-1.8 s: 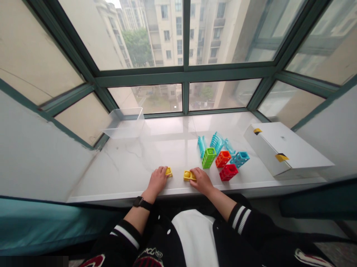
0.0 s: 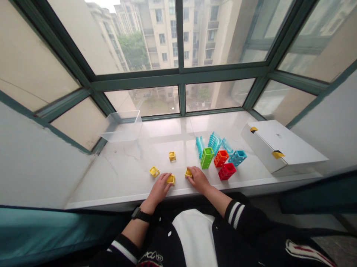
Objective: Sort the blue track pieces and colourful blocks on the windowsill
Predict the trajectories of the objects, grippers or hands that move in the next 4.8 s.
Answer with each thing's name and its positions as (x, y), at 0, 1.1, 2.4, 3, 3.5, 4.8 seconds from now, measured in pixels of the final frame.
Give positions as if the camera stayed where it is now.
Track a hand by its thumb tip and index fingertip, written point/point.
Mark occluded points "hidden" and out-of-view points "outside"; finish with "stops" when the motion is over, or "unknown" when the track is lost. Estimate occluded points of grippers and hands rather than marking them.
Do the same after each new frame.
yellow cube block: (171, 179) (179, 180) stops
yellow cube block: (189, 174) (186, 166) stops
red cube block: (222, 174) (210, 178) (172, 167) stops
red cube block: (226, 172) (218, 175) (198, 179) (147, 163) hidden (153, 155)
red cube block: (230, 169) (227, 173) (205, 179) (190, 176) (186, 176) (186, 176)
green cube block: (209, 152) (209, 152) (209, 152) (209, 152) (208, 153) (178, 171)
green cube block: (207, 156) (207, 156) (207, 156) (207, 156) (206, 158) (154, 176)
green cube block: (205, 161) (205, 161) (205, 161) (205, 161) (205, 162) (151, 184)
green cube block: (204, 165) (204, 165) (204, 165) (204, 165) (204, 165) (151, 194)
left hand: (171, 182)/(173, 174) (181, 181)/(180, 171) (173, 171)/(167, 163) (147, 155)/(147, 162) unknown
right hand: (188, 176)/(186, 168) (219, 178)/(220, 168) (197, 184)/(200, 176) (192, 182)/(193, 171) (208, 158)/(204, 147) (179, 175)/(178, 165)

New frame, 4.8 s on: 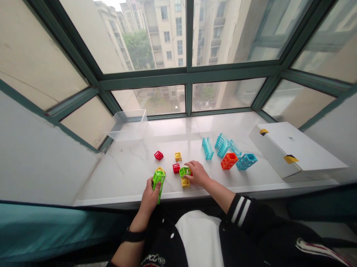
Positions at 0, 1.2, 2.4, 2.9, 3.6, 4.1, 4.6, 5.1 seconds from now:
green cube block: (160, 177) (183, 165) stops
green cube block: (157, 185) (168, 180) stops
green cube block: (157, 194) hidden hidden (172, 161) stops
orange cube block: (233, 157) (233, 157) (233, 157) (230, 157) (198, 160) (189, 156) stops
orange cube block: (229, 162) (229, 162) (229, 162) (227, 161) (187, 166) (151, 171) (164, 164) (166, 166)
orange cube block: (225, 165) (225, 165) (225, 165) (225, 165) (182, 168) (149, 179) hidden hidden
left hand: (159, 181)/(156, 178) (169, 177)/(167, 175) (167, 169)/(164, 169) (172, 154)/(173, 153) (185, 171)/(182, 162) (150, 175)/(148, 168) (164, 166)/(162, 161) (163, 170)/(162, 167)
right hand: (185, 176)/(184, 166) (182, 167)/(182, 160) (235, 168)/(231, 163) (229, 162)/(226, 150) (199, 164)/(196, 156) (190, 159)/(190, 152) (225, 161)/(225, 151) (253, 160)/(258, 151)

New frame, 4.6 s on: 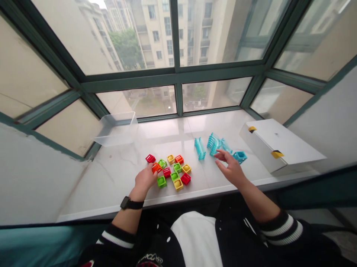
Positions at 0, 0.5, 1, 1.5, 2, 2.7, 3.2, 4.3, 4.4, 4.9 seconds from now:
blue cube block: (241, 156) (241, 156) (241, 156) (240, 155) (191, 169) (169, 163) stops
blue cube block: (237, 160) (237, 160) (237, 160) (236, 159) (186, 174) (162, 180) hidden (165, 171) stops
blue cube block: (232, 163) (232, 163) (232, 163) (232, 163) (180, 179) (158, 184) (170, 184) stops
left hand: (156, 170)/(154, 164) (155, 174)/(154, 170) (155, 173)/(151, 167) (156, 181)/(154, 179) (183, 184)/(178, 172) (159, 183)/(157, 175) (168, 191)/(169, 179) (158, 163)/(156, 157) (155, 161)/(153, 156) (155, 161)/(156, 163)
right hand: (217, 160)/(216, 151) (243, 158)/(247, 149) (256, 158)/(261, 149) (236, 161)/(239, 151) (189, 178)/(190, 165) (169, 168)/(168, 159) (177, 166)/(174, 158) (178, 181)/(178, 165) (175, 182)/(176, 164) (169, 175)/(171, 161)

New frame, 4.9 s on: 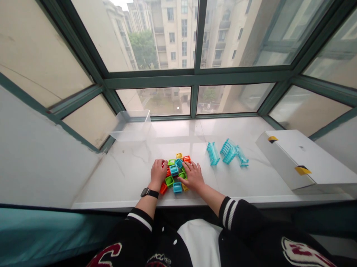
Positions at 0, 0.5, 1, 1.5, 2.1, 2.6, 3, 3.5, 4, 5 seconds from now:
yellow cube block: (179, 156) (179, 156) (179, 156) (161, 157) (157, 156) stops
yellow cube block: (185, 187) (183, 185) (181, 186) (163, 186) (158, 186) stops
red cube block: (164, 163) (161, 163) (158, 163) (149, 165) (139, 167) stops
green cube block: (182, 176) (180, 178) (177, 178) (161, 178) (156, 177) stops
green cube block: (185, 170) (181, 170) (179, 169) (163, 169) (158, 169) stops
green cube block: (169, 181) (162, 182) (155, 182) (148, 183) (141, 183) stops
green cube block: (171, 162) (170, 162) (166, 164) (152, 165) (147, 165) stops
orange cube block: (187, 159) (186, 161) (183, 161) (167, 161) (163, 161) stops
orange cube block: (168, 172) hidden hidden hidden (141, 175) stops
orange cube block: (163, 188) (162, 191) (160, 193) (142, 191) (133, 189) stops
blue cube block: (179, 163) (177, 162) (173, 163) (159, 165) (155, 163) stops
blue cube block: (173, 170) (173, 170) (170, 177) (153, 176) (147, 176) stops
blue cube block: (177, 187) (174, 189) (172, 188) (154, 188) (149, 188) stops
straight translucent blue track: (213, 154) (213, 154) (213, 154) (213, 154) (213, 154) (211, 153) (209, 155) (197, 176) (192, 165) (194, 177)
left hand: (166, 161)/(166, 163) (173, 170)/(173, 164) (166, 170)/(168, 166) (147, 167)/(152, 165) (184, 186)/(185, 177) (191, 182)/(191, 176) (192, 182)/(192, 176) (191, 180)/(191, 173) (192, 166)/(195, 163) (222, 145)/(226, 148)
right hand: (179, 178)/(182, 163) (182, 175)/(181, 165) (181, 174)/(181, 163) (164, 173)/(166, 164) (198, 179)/(195, 171) (209, 155)/(212, 143) (210, 161)/(210, 150) (200, 180)/(199, 166) (193, 179)/(192, 161) (223, 144)/(223, 145)

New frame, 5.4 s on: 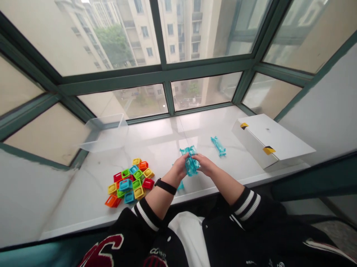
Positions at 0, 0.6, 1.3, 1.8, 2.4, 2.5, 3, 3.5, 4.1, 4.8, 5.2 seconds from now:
curved translucent blue track: (191, 163) (188, 173) (182, 171) (180, 171) (177, 175) (178, 174) (182, 170) (182, 170) (182, 170) (176, 175) (178, 174)
straight translucent blue track: (218, 146) (218, 146) (218, 146) (218, 146) (218, 146) (218, 146) (217, 144) (186, 157) (166, 168) (168, 160) (173, 155)
translucent blue track piece: (187, 156) (167, 175) (172, 175) (161, 175) (158, 175) (158, 176) (167, 177) (160, 176) (153, 176) (165, 178) (167, 172)
left hand: (189, 152)/(193, 154) (170, 166)/(171, 167) (175, 172)/(174, 174) (162, 168)/(164, 167) (156, 169)/(159, 167) (159, 169)/(161, 167) (168, 170)/(169, 170) (160, 169)/(162, 168) (151, 170)/(154, 167) (165, 171)/(165, 169) (169, 168)/(167, 168)
right hand: (191, 157)/(190, 156) (186, 171)/(188, 168) (181, 171)/(183, 167) (180, 166)/(181, 161) (167, 171)/(169, 165) (168, 170)/(169, 165) (216, 148)/(221, 142) (191, 164)/(193, 158) (172, 170)/(172, 164) (169, 163)/(172, 168) (176, 163)/(180, 164)

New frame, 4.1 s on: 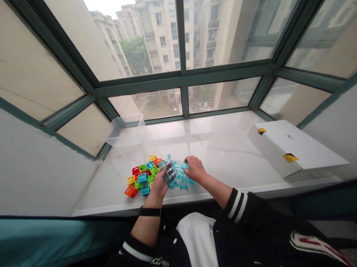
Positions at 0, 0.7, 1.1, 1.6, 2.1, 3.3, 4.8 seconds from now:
curved translucent blue track: (189, 177) (190, 173) (192, 172) (192, 172) (194, 172) (191, 165) (193, 166)
straight translucent blue track: (181, 165) (183, 158) (188, 153) (193, 160) (183, 161) (183, 156) (183, 156)
translucent blue track piece: (168, 172) (179, 175) (181, 170) (181, 165) hidden hidden (166, 164)
left hand: (167, 166)/(170, 164) (180, 169)/(180, 167) (183, 166)/(181, 166) (184, 168)/(178, 163) (186, 171)/(182, 162) (179, 170)/(179, 162) (159, 167)/(163, 167)
right hand: (185, 169)/(186, 163) (183, 162)/(186, 167) (191, 161)/(194, 164) (197, 165)/(198, 162) (194, 167)/(190, 159) (189, 169)/(189, 159) (198, 162)/(198, 157)

